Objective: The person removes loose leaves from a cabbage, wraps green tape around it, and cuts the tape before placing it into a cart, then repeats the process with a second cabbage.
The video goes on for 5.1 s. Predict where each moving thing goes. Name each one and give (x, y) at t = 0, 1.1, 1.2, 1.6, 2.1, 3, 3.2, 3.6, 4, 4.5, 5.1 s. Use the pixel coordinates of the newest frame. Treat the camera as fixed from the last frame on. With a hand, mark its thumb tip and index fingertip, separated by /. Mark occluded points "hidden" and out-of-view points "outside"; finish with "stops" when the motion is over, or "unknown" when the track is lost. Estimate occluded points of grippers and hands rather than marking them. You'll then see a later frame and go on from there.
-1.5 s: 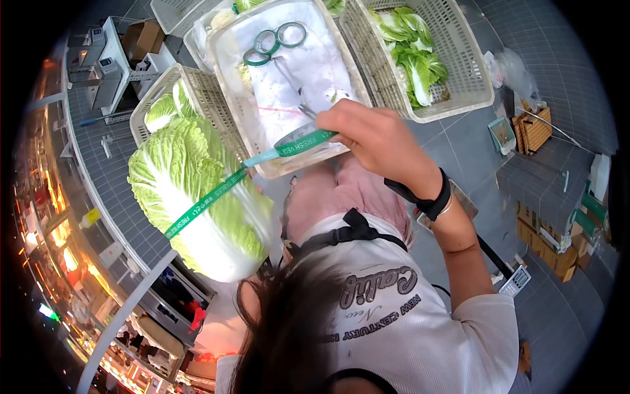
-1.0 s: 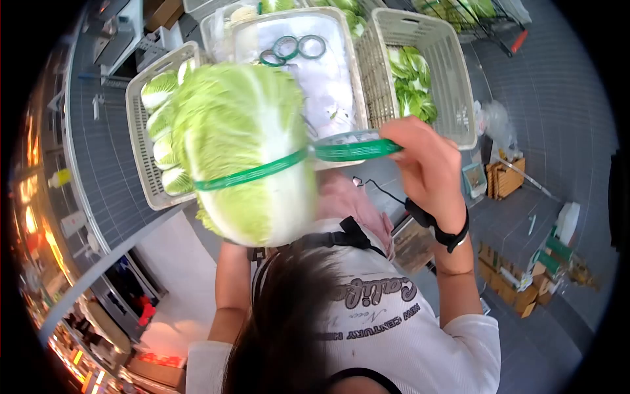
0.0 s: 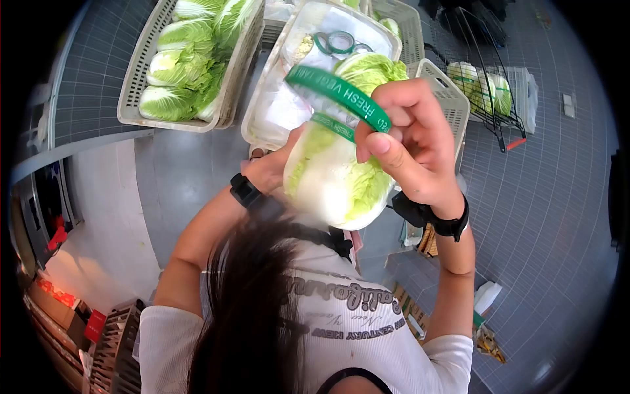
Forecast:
napa cabbage with green tape: (343, 153) (348, 158) (349, 157) (351, 155) (352, 163) (289, 114) (288, 112) (290, 116) (314, 106) (332, 115) (332, 115)
green tape roll: (338, 98) (309, 71) (300, 58) (306, 76) (304, 108) (265, 123) (277, 124) (279, 138) (318, 122) (358, 111) (349, 105)
small black snips: hidden hidden hidden hidden hidden hidden hidden hidden (355, 117) (370, 138) (366, 132)
left hand: (337, 121)/(362, 132) (341, 127)/(358, 135) (343, 127)/(360, 132) (326, 115)/(352, 136) (322, 126)/(345, 147) (289, 117)/(276, 105) (298, 118)/(286, 102) (282, 122)/(269, 102) (316, 135)/(327, 122) (374, 114)/(377, 110) (380, 105)/(380, 102)
right hand: (371, 139)/(371, 103) (291, 83)/(284, 84) (286, 79)/(278, 76) (294, 103)/(276, 83) (312, 123)/(292, 91) (329, 95)/(310, 98) (326, 102)/(319, 102) (326, 122)/(327, 119) (350, 125)/(352, 127) (369, 144)/(369, 145) (365, 134)/(367, 135)

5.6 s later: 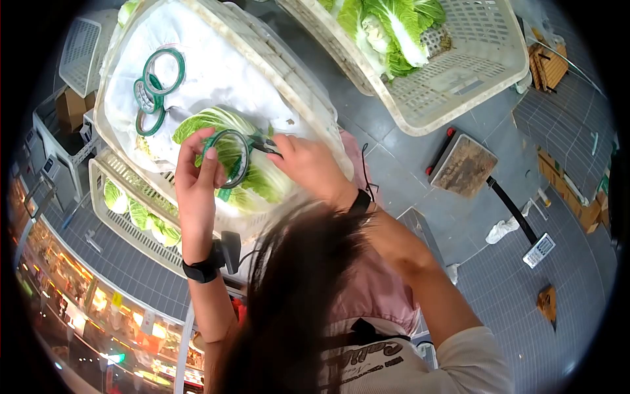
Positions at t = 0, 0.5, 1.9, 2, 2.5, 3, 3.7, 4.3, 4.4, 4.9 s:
napa cabbage with green tape: (241, 163) (241, 163) (217, 248) (202, 311) (210, 380) (355, 382) hidden hidden hidden hidden
green tape roll: (226, 159) (214, 162) (181, 150) stops
small black snips: (266, 146) (267, 137) hidden hidden hidden hidden (281, 106) (281, 106) (281, 106) hidden
left hand: (214, 149)/(213, 130) (195, 156)/(192, 138) (185, 352)/(174, 334) (192, 349)/(190, 333) outside/(210, 383) outside/(308, 393) unknown
right hand: (272, 157)/(280, 145) (269, 151)/(281, 137) (243, 283)/(225, 260) (222, 344)/(203, 315) outside outside unknown

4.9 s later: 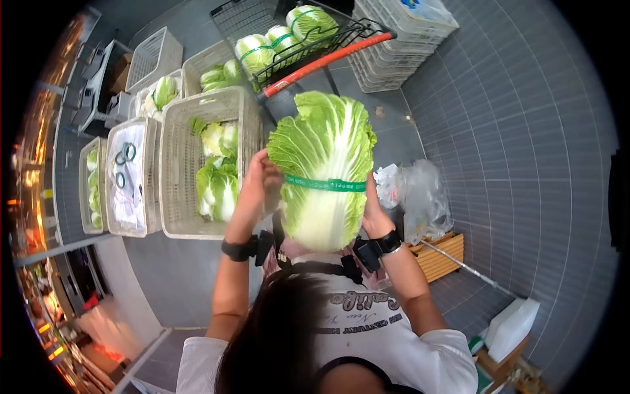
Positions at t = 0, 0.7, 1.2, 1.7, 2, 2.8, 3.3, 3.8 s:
napa cabbage with green tape: (323, 169) (299, 106) (292, 32) (282, 53) (284, 52) (377, 87) stops
shopping cart with red handle: (290, 44) (290, 44) (290, 44) (290, 44) (290, 44) (290, 44) (291, 46) (316, 61)
left hand: (262, 164)/(273, 153) (238, 63)/(265, 65) outside (261, 26)/(280, 12) (255, 8)/(249, 11) (250, 28)/(241, 29) (258, 71)/(247, 62) (331, 91)/(306, 87)
right hand: (361, 165)/(339, 162) (324, 23)/(305, 37) outside (305, 11)/(283, 11) (286, 8)/(294, 12) (320, 7)/outside (341, 48)/(353, 39) (399, 67)/(416, 60)

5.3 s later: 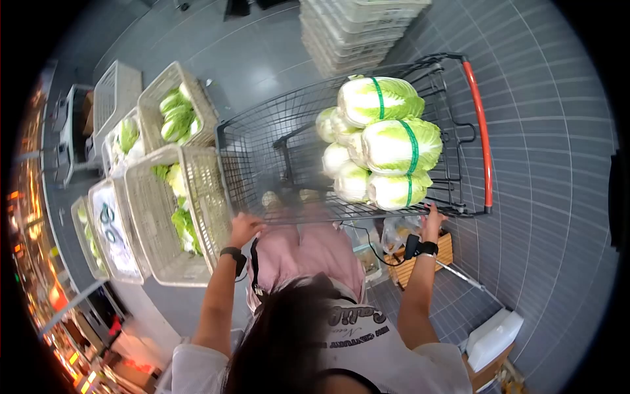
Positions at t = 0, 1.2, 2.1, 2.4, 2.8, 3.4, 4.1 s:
shopping cart with red handle: (340, 148) (288, 179) stops
left hand: (265, 227)/(261, 222) (167, 371)/(158, 363) (116, 317)/(110, 311) (114, 316)/(114, 317) (100, 302)/(101, 303) (88, 267)/(88, 263) (91, 255)/(91, 251)
right hand: (432, 203)/(446, 215) (181, 316)/(183, 314) (123, 306)/(123, 303) (124, 310)/(124, 307) (109, 292)/(110, 289) (92, 264)/(95, 261) (97, 252)/(100, 247)

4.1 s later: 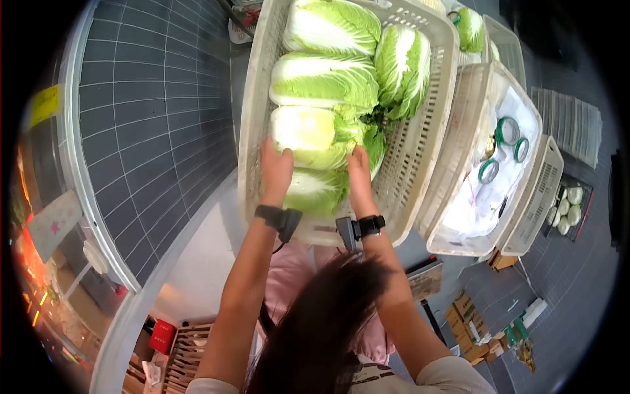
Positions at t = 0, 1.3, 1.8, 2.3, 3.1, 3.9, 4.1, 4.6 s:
napa cabbage with loose leaves: (315, 136) (347, 137) (347, 135) (345, 140) (366, 168) (441, 335) (459, 296) (508, 294)
left hand: (286, 151)/(271, 135) (357, 194)/(348, 158) (305, 120)/(309, 117) (339, 113)/(318, 113) (387, 162)/(359, 133) (417, 367)/(432, 325) (444, 341)/(458, 313) (504, 315)/(506, 296)
right hand: (350, 156)/(359, 146) (367, 151)/(357, 134) (370, 146)/(395, 119) (379, 140)/(349, 141) (398, 182)/(373, 169) (460, 390)/(493, 362) (493, 348)/(506, 325) (524, 321)/(524, 306)

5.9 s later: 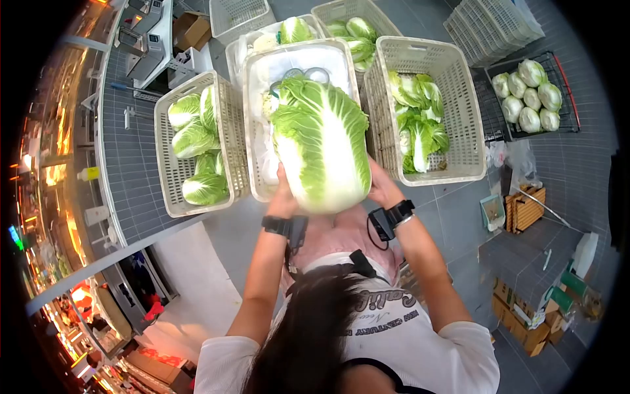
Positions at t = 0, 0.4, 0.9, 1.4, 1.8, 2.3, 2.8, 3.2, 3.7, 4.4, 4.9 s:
napa cabbage with loose leaves: (321, 146) (322, 149) (305, 136) (301, 135) (334, 130) (307, 126) (287, 128) (289, 144) (276, 139) (301, 140) (306, 123)
left hand: (277, 158)/(304, 148) (276, 156)/(282, 142) (256, 148)/(285, 137) (261, 135)/(281, 137) (285, 150)/(251, 127) (251, 146)/(283, 136) (238, 153)/(278, 144) (237, 159)/(256, 155) (241, 156)/(274, 142) (252, 155)/(252, 141) (275, 136)/(298, 135)
right hand: (360, 146)/(340, 149) (354, 162)/(338, 158) (360, 149)/(361, 134) (330, 144)/(315, 138) (349, 136)/(335, 128) (368, 152)/(370, 119) (329, 132)/(310, 131) (313, 160)/(299, 146) (318, 155)/(355, 115) (327, 147)/(314, 143) (330, 133)/(345, 116)

